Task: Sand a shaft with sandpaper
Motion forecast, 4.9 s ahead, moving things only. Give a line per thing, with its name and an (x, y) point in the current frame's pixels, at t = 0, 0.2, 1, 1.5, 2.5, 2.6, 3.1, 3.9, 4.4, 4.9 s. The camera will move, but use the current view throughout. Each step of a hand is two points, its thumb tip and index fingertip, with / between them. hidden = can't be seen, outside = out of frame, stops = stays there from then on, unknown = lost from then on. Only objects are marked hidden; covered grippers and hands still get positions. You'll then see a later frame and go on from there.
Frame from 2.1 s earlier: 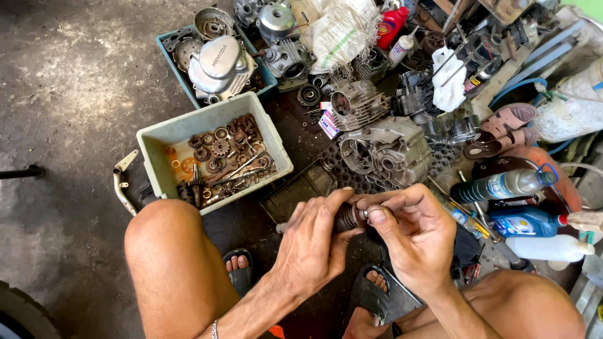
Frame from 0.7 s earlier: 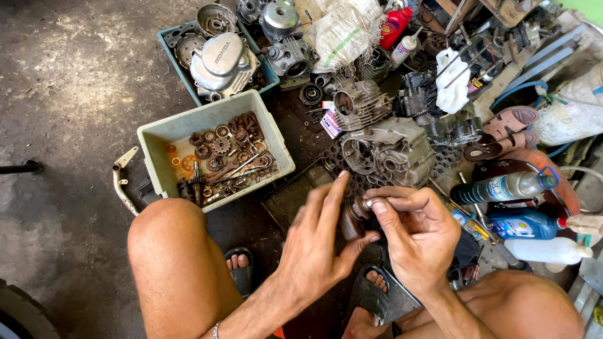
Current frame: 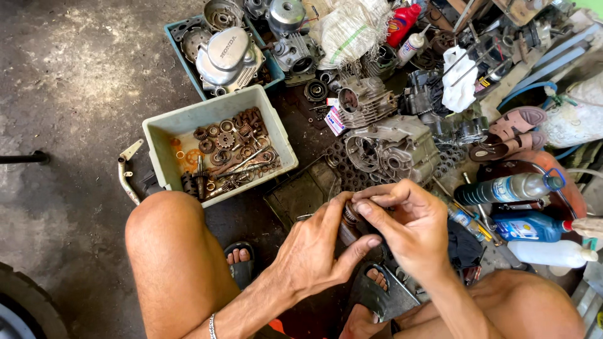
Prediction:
rusty metal gear shaft: (349, 221) (348, 220) (355, 228) (352, 234) (332, 247) (330, 247) (328, 262) (346, 248) (349, 246) (353, 254)
small dark sandpaper piece: hidden hidden (415, 183) (391, 226) (361, 237) (359, 236) (354, 242) (414, 205) (390, 246) (382, 239)
left hand: (377, 243)/(355, 195) (375, 241)/(358, 196) (376, 249)/(375, 209) (380, 271)/(367, 207) (351, 257)/(339, 238) (348, 258)/(334, 238) (334, 275)/(330, 255) (368, 272)/(354, 239) (364, 254)/(356, 234) (372, 269)/(359, 242)
right hand: (363, 207)/(382, 211) (358, 207)/(374, 211) (415, 183)/(421, 185) (378, 228)/(384, 216) (352, 243)/(352, 234) (350, 241)/(349, 232) (345, 247)/(340, 243) (406, 213)/(397, 195) (395, 252)/(367, 232) (376, 248)/(369, 231)

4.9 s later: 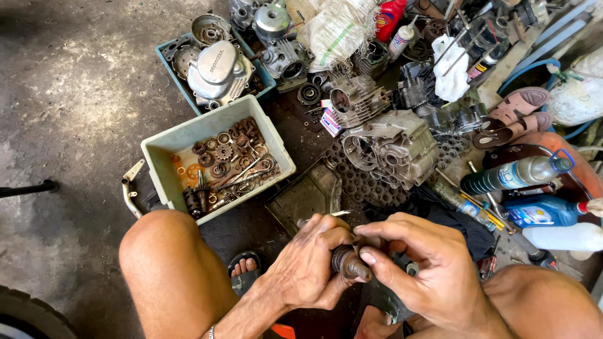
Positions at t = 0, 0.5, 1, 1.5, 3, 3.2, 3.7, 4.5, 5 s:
rusty metal gear shaft: (345, 260) (347, 257) (345, 257) (337, 269) (327, 244) (324, 245) (324, 240) stops
small dark sandpaper piece: (368, 244) (371, 247) (371, 247) (361, 251) (339, 222) (338, 227) (338, 224) (340, 239) (339, 236)
left hand: (363, 275)/(351, 247) (365, 271)/(350, 245) (359, 272)/(349, 243) (355, 274)/(346, 253) (331, 259)/(329, 232) (328, 259)/(327, 234) (327, 254)/(328, 232) (325, 253)/(328, 235) (320, 249)/(328, 233)
right hand: (364, 254)/(355, 237) (365, 249)/(360, 243) (370, 249)/(363, 244) (359, 255)/(357, 252) (341, 228)/(349, 231) (338, 227)/(346, 231) (339, 231)/(350, 231) (340, 230)/(347, 229) (336, 230)/(341, 231)

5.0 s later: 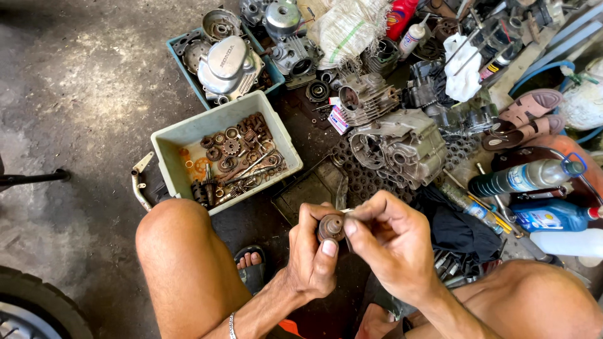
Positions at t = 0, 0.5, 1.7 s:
small dark sandpaper piece: (347, 229) (346, 207) (347, 218)

